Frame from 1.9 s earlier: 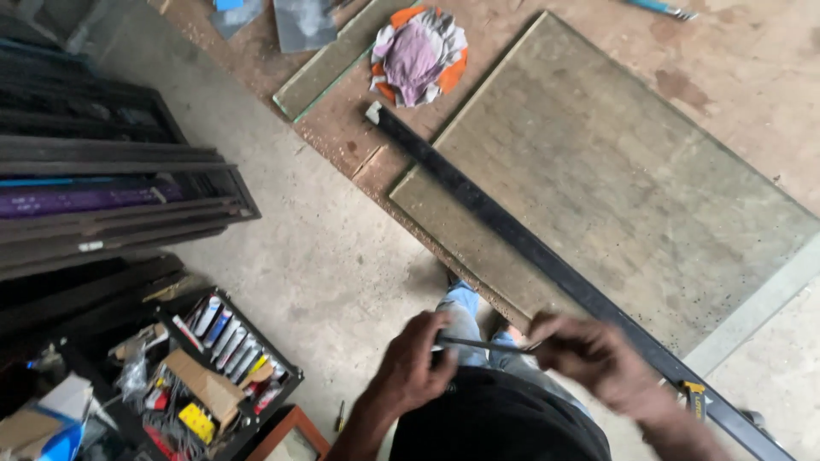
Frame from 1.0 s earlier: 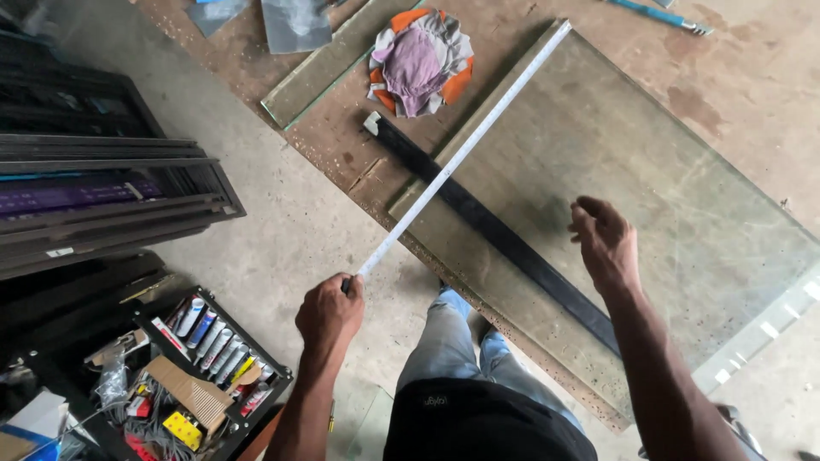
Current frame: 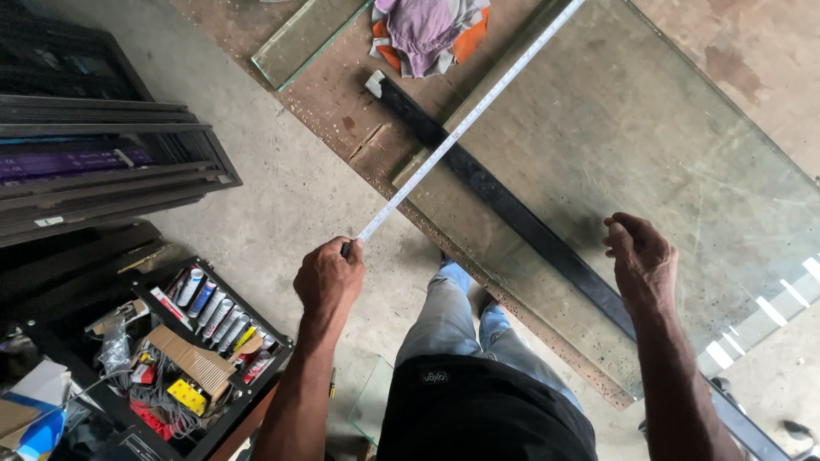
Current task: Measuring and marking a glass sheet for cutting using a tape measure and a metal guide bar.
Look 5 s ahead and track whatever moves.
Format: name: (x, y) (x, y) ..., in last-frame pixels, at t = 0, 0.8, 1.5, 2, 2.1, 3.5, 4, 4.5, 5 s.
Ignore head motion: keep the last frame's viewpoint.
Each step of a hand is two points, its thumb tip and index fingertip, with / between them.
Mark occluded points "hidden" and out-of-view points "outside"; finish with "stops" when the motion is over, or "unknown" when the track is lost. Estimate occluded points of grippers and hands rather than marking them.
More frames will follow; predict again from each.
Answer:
grey and black tape measure: (347, 248) (340, 244) (337, 244) (338, 245) (337, 245) (538, 427) (552, 442) stops
long black metal guide bar: (564, 260) (564, 260) (564, 260) (554, 257) (554, 258) (572, 280) (572, 280) (578, 288) (583, 290)
left hand: (357, 241)/(354, 252) (350, 237)/(347, 244) (349, 235)/(346, 242) (346, 237)/(345, 246) (347, 237)/(347, 246) (556, 422)/(543, 437) (569, 436)/(556, 448) stops
right hand: (617, 226)/(609, 219) (622, 223)/(615, 215) (619, 222)/(614, 217) (543, 261)/(579, 224) (543, 260)/(579, 225) outside outside outside outside

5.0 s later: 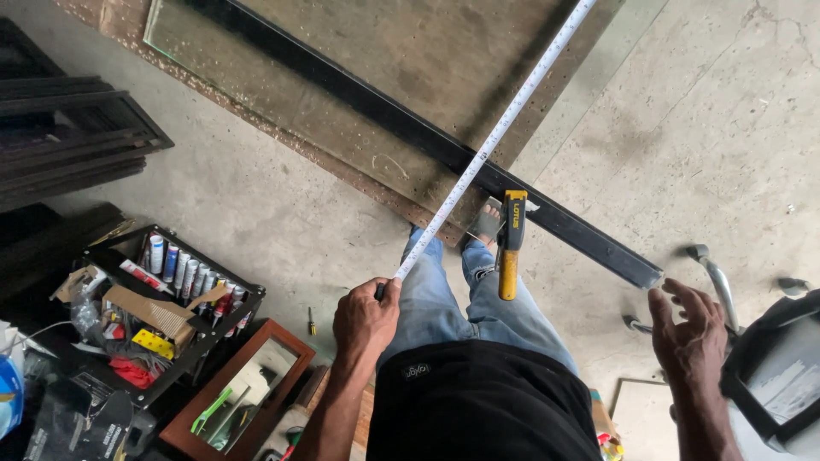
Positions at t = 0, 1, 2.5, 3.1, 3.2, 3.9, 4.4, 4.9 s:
grey and black tape measure: (382, 291) (383, 293) (393, 298) (391, 299) (390, 300) (356, 203) (356, 92) (434, 58)
long black metal guide bar: (391, 117) (408, 124) stops
yellow and black clamp: (511, 237) (511, 237) (511, 237) (511, 237) (511, 237) (511, 237) (511, 237) (505, 219)
left hand: (396, 280)/(391, 291) (401, 282)/(396, 297) (411, 286)/(406, 302) (410, 287)/(405, 302) (409, 287)/(407, 305) (364, 161)/(364, 145) (358, 33)/(379, 23) (471, 53)/(455, 28)
right hand: (654, 293)/(665, 284) (635, 309)/(623, 310) (618, 311)/(613, 321) (611, 311)/(609, 314) (609, 311)/(605, 312) (527, 277)/(519, 256) (525, 263)/(523, 242) (495, 248)/(502, 231)

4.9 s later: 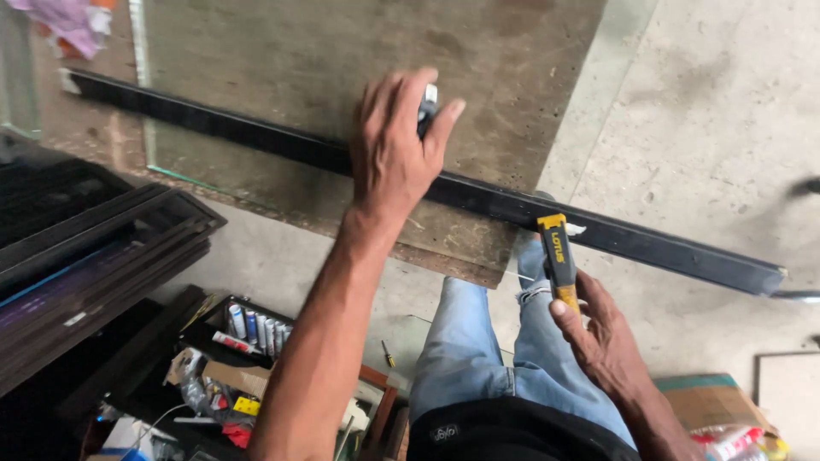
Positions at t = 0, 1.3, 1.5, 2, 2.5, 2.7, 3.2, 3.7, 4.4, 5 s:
grey and black tape measure: (425, 110) (430, 84) stops
yellow and black clamp: (560, 262) (563, 275) (563, 281) (567, 285) (575, 288) (579, 292) (566, 297) (572, 294) (579, 286) (579, 286)
left hand: (461, 108)/(436, 82) (508, 204)/(503, 174) (507, 204)/(502, 175) (508, 207)/(494, 177) (493, 204)/(458, 162) (482, 200)/(457, 165) (480, 203)/(457, 171) (480, 202)/(458, 170) (478, 198)/(458, 167) (477, 194)/(456, 163)
right hand: (556, 300)/(561, 267) (538, 293)/(555, 271) (538, 299)/(559, 275) (540, 303)/(562, 277) (543, 307)/(565, 277) (545, 314)/(562, 287) (537, 316)/(559, 291) (543, 313)/(562, 291) stops

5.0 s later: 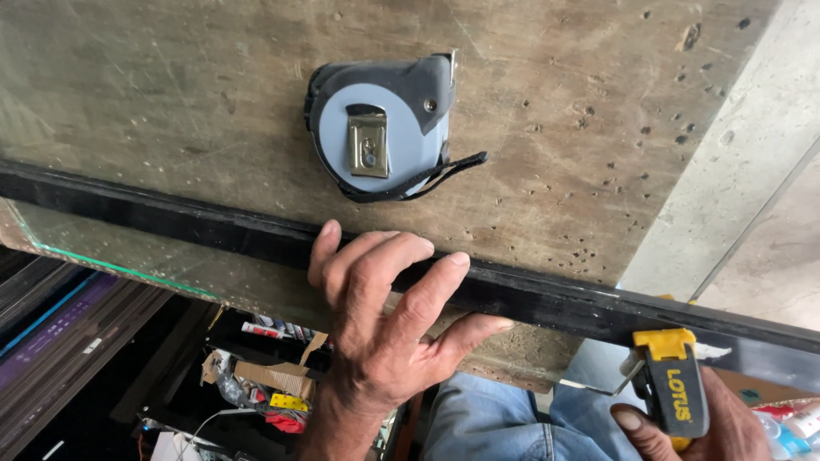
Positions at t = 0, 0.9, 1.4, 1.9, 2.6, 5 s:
grey and black tape measure: (378, 129) (378, 129) (378, 129) (378, 129) (596, 408) (527, 388)
long black metal guide bar: (429, 275) (432, 267) (429, 268) (453, 109) stops
yellow and black clamp: (675, 387) (679, 386) (673, 389) (700, 436) stops
left hand: (502, 322)/(458, 265) (499, 323)/(456, 265) (497, 327)/(455, 268) (473, 333)/(364, 252) outside (531, 446)/(539, 424)
right hand: (616, 406)/(643, 366) (623, 410)/(643, 367) (616, 405)/(630, 365) outside/(721, 360) outside unknown

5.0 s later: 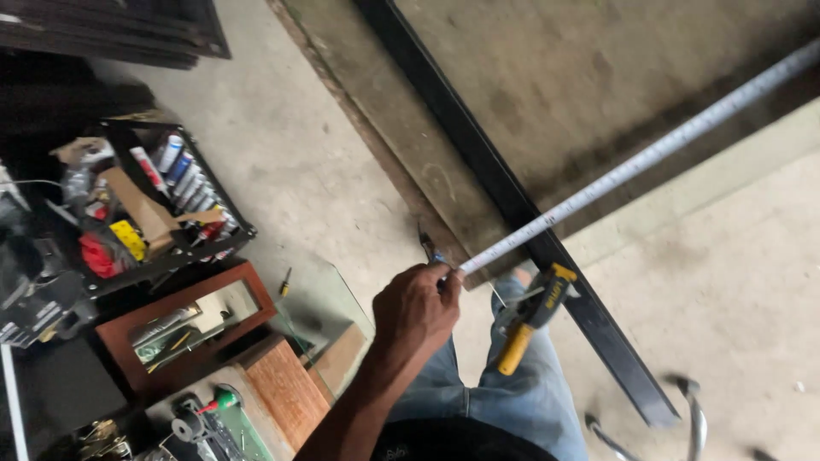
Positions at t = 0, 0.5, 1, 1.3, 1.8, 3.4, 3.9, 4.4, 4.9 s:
grey and black tape measure: (442, 275) (358, 154) (255, 16) outside outside outside outside (257, 4) (258, 5)
long black metal guide bar: (474, 154) (474, 154) (492, 160) (507, 187) (481, 178) (412, 15) (412, 15) (412, 15) outside
left hand: (455, 270)/(452, 278) (354, 112)/(352, 134) outside outside outside outside outside outside outside

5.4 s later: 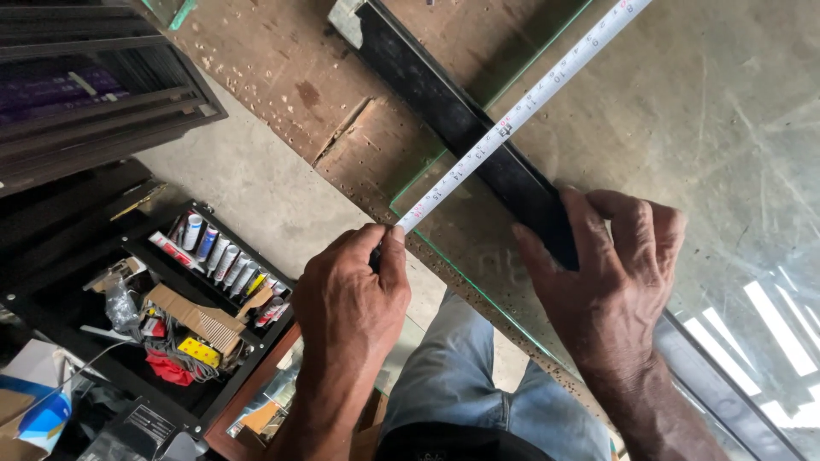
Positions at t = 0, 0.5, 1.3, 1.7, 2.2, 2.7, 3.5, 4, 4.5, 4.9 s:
grey and black tape measure: (377, 257) (376, 257) (376, 255) (358, 246) (371, 234) (379, 78) outside stops
long black metal guide bar: (625, 295) (624, 295) (624, 293) (627, 304) (645, 326) stops
left hand: (396, 231)/(390, 256) (395, 231)/(390, 257) (394, 228)/(389, 255) (378, 217)/(378, 249) (381, 208)/(366, 201) (419, 42)/(382, 7) (488, 119)/(441, 42) (528, 231)/(511, 181) (526, 217)/(503, 178) (524, 217)/(496, 178)

